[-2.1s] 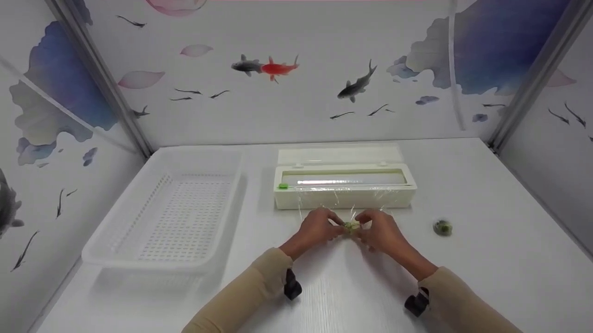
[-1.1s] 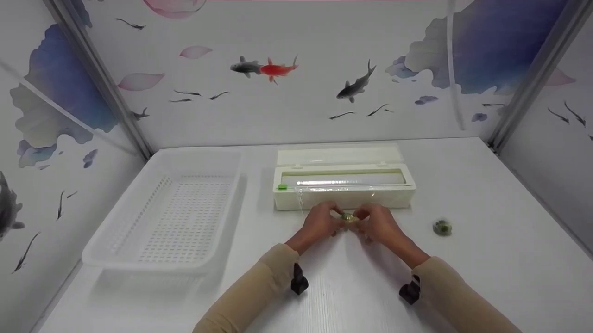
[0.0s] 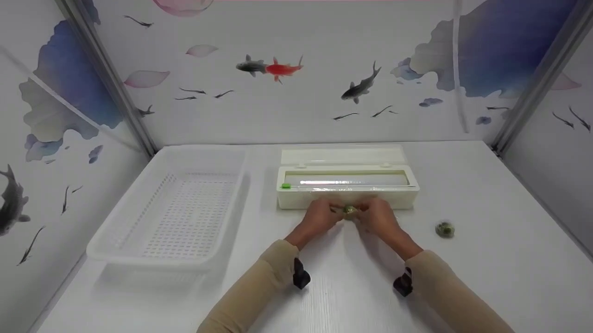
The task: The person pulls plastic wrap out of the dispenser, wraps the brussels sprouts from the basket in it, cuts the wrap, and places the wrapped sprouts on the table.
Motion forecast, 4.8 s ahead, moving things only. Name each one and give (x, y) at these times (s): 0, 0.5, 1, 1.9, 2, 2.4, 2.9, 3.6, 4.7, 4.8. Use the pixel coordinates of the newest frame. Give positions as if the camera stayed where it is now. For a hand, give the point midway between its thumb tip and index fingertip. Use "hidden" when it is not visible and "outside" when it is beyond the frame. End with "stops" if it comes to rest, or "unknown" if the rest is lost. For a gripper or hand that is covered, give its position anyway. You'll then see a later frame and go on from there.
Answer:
sheet of clear plastic wrap: (349, 202) (318, 216) stops
left hand: (348, 213) (309, 189) (292, 183) (296, 184) (296, 183) (294, 185) (294, 187) (293, 186) (298, 185) (298, 185)
right hand: (356, 212) (353, 197) (329, 185) (298, 173) (298, 174) (293, 179) (290, 186) (289, 187) (295, 188) (299, 188)

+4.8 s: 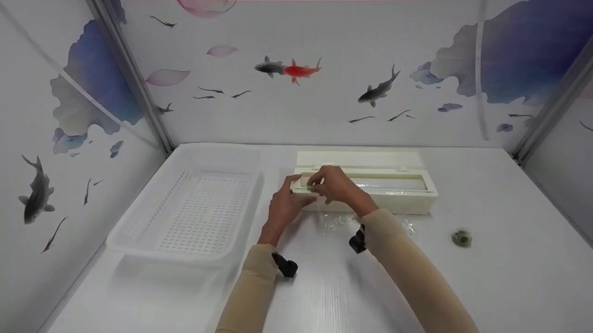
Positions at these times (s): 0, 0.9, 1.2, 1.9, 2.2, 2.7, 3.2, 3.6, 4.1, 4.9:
green cutter slider: (309, 188) (314, 188) (316, 188) (341, 188) (360, 188) (370, 188) (400, 188) (420, 189) (429, 189) (430, 188)
right hand: (313, 189) (319, 188) (320, 188) (346, 188) (364, 189) (376, 188) (405, 190) (427, 190) (437, 192) (438, 191)

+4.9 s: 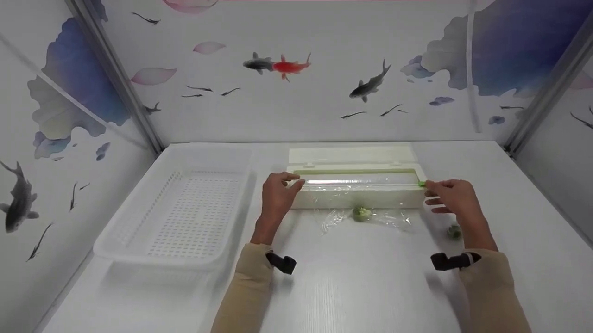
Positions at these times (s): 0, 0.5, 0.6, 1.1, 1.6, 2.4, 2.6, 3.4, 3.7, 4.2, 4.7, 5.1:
left hand: (307, 182) (316, 186) (317, 188) (318, 190) (319, 196) (320, 206) (318, 212) (316, 218) (329, 205) (355, 206) (362, 207) (361, 211)
right hand: (431, 185) (416, 197) (415, 197) (413, 196) (412, 196) (414, 202) (416, 205) (414, 214) (416, 204) (390, 196) (375, 206) (372, 213)

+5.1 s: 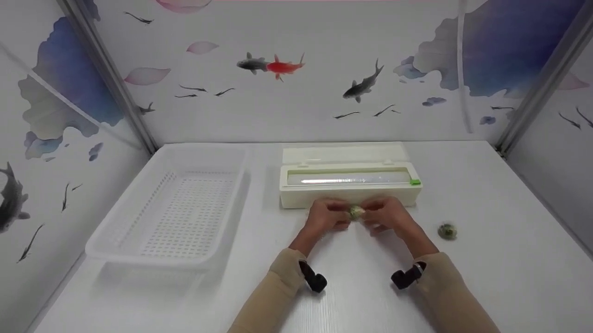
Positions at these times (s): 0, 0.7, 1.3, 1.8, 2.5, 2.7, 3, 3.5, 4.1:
brussels sprout: (356, 213) (354, 215) (354, 227) (358, 229) (356, 236) (354, 237) stops
sheet of clear plastic wrap: (356, 214) (354, 216) (354, 228) (358, 230) (356, 239) (354, 240) stops
left hand: (355, 211) (355, 218) (359, 228) (357, 223) (360, 230) (357, 230) (356, 231) (354, 231) (350, 229)
right hand: (365, 212) (364, 216) (359, 230) (364, 230) (362, 238) (358, 237) (356, 234) (355, 233) (356, 239)

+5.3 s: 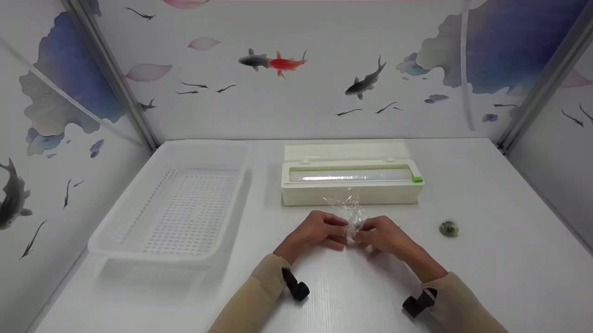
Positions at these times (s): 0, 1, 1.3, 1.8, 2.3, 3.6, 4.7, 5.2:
sheet of clear plastic wrap: (352, 222) (352, 226) (353, 226) (351, 227) (349, 230) (350, 245) (349, 239) (350, 239)

